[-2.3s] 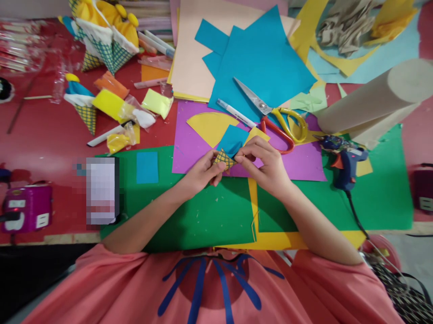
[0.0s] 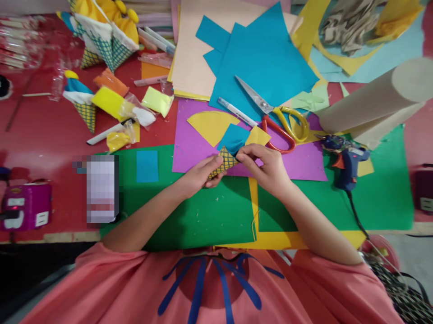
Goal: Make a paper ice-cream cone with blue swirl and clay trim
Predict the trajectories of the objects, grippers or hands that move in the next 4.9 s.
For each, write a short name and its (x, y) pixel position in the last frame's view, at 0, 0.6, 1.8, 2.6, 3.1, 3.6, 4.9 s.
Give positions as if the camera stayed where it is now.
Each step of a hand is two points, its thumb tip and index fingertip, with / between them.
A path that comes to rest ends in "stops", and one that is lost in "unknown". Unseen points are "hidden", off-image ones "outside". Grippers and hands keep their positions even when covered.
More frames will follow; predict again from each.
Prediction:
left hand: (225, 154)/(222, 169) (227, 153)/(224, 165) (223, 153)/(228, 161) (229, 157)/(228, 161) (230, 157)/(223, 157) (232, 159)/(223, 159) (231, 161)/(226, 163)
right hand: (237, 156)/(237, 161) (236, 155)/(235, 161) (240, 157)/(235, 156) (237, 155)/(236, 161) (236, 154)/(235, 160) (234, 157)/(236, 162) (236, 160)/(248, 159)

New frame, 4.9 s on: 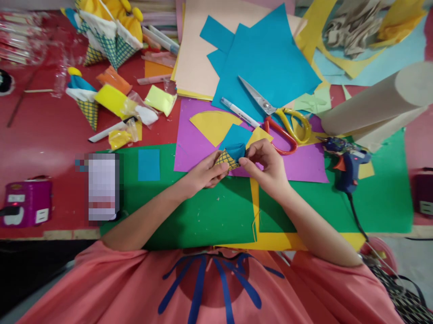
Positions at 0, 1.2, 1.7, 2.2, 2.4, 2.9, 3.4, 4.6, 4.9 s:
left hand: (234, 161)/(228, 163) (235, 172)/(232, 165) (237, 173)/(230, 164) (236, 172)/(227, 160) (236, 172)/(227, 159) (233, 169)/(224, 156) (229, 166)/(221, 152) (233, 163)/(229, 167) (236, 163)/(228, 166)
right hand: (238, 160)/(250, 159) (240, 172)/(239, 173) (242, 165)/(240, 168) (241, 167)/(240, 168) (241, 164)/(240, 167) (238, 162)/(236, 167) (235, 164)/(233, 164) (239, 167)/(237, 166) (238, 166)/(235, 169)

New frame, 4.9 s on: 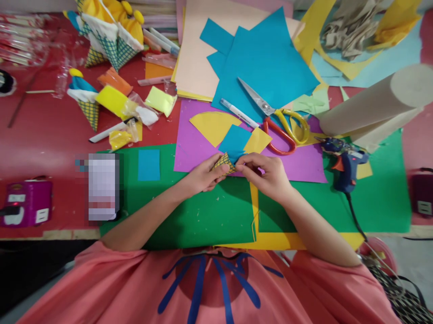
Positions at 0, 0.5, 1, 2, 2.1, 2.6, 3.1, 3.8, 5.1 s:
yellow checkered paper cone with blue swirl: (227, 161) (227, 160) (224, 162) (228, 163) (227, 161) (226, 160) (227, 160) (225, 157) (219, 175)
left hand: (235, 163)/(227, 166) (232, 160)/(226, 166) (223, 150)/(230, 171) (228, 155)/(227, 167) (227, 155)/(226, 167) (233, 165)/(227, 160) (225, 152)/(235, 167) (231, 163)/(226, 161) (224, 175)/(227, 166)
right hand: (237, 166)/(235, 169) (237, 166)/(238, 163) (250, 160)/(248, 154) (238, 165)/(237, 170) (236, 167)/(235, 168) (234, 167)/(235, 168) (253, 153)/(250, 153) (236, 171)/(237, 169) (235, 186)/(227, 185)

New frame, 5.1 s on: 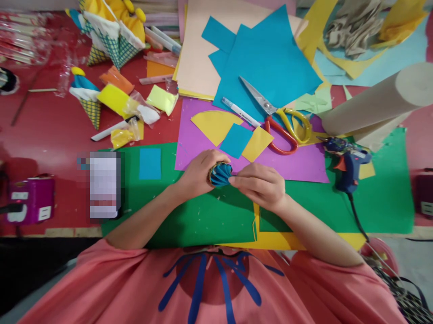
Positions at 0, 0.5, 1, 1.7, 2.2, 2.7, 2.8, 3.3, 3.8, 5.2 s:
yellow checkered paper cone with blue swirl: (221, 174) (218, 166) (216, 162) (227, 174) (229, 178) (230, 178) (230, 178) (226, 175) (228, 176) (213, 151)
left hand: (225, 174)/(228, 165) (226, 173)/(225, 152) (226, 170)/(222, 148) (221, 182)/(236, 163) (222, 185)/(235, 171) (223, 184)/(236, 171) (223, 185)/(236, 171) (220, 183)/(235, 166) (220, 184)/(234, 165) (219, 162)/(210, 141)
right hand: (237, 185)/(229, 184) (247, 172)/(246, 171) (243, 159)/(246, 176) (242, 166)/(240, 169) (241, 170)/(238, 172) (243, 172)/(240, 174) (243, 171)/(241, 174) (242, 171)/(246, 173) (238, 172)/(240, 178) (336, 180)/(348, 178)

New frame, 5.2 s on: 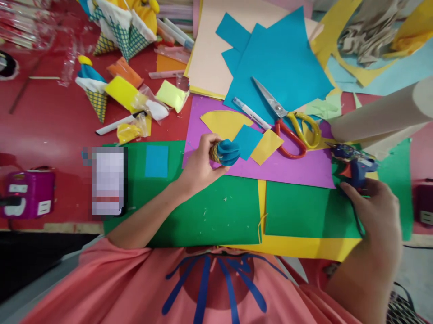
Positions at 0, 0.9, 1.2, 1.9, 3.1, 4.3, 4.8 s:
yellow checkered paper cone with blue swirl: (224, 152) (231, 161) (233, 165) (235, 167) (234, 166) (231, 160) (230, 158)
dark blue hot glue gun: (356, 167) (324, 172) (318, 169) (309, 169) (323, 164) (342, 183) (342, 183)
left hand: (229, 163)/(221, 142) (232, 172)/(233, 152) (233, 177)/(236, 156) (233, 179)/(237, 159) (236, 180)/(236, 159) (229, 173)/(229, 149) (225, 169)/(227, 148)
right hand: (342, 187)/(353, 185) (303, 184)/(301, 185) (298, 180)/(300, 184) (288, 181)/(295, 184) (300, 173)/(300, 174) (278, 161)/(275, 157) (250, 161)/(246, 153)

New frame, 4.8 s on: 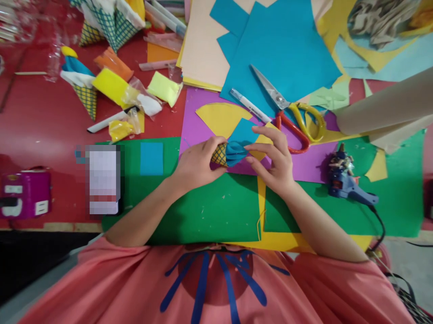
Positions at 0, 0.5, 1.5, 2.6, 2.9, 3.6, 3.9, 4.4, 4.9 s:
yellow checkered paper cone with blue swirl: (227, 154) (228, 156) (228, 158) (226, 156) (219, 152) (234, 156) (236, 162) (234, 163) (233, 166)
left hand: (222, 166)/(223, 144) (224, 167)/(225, 146) (225, 170)/(227, 149) (229, 167)/(226, 144) (232, 165)/(225, 139) (228, 176)/(231, 130) (229, 159)/(233, 154) (228, 162)/(229, 163) (230, 164)/(228, 164)
right hand: (247, 157)/(243, 149) (249, 157)/(245, 154) (245, 163)/(241, 157) (257, 157)/(257, 157) (265, 153)/(260, 167) (236, 172)/(239, 152) (230, 177)/(235, 149) (232, 174)/(231, 153) (235, 173)/(229, 160)

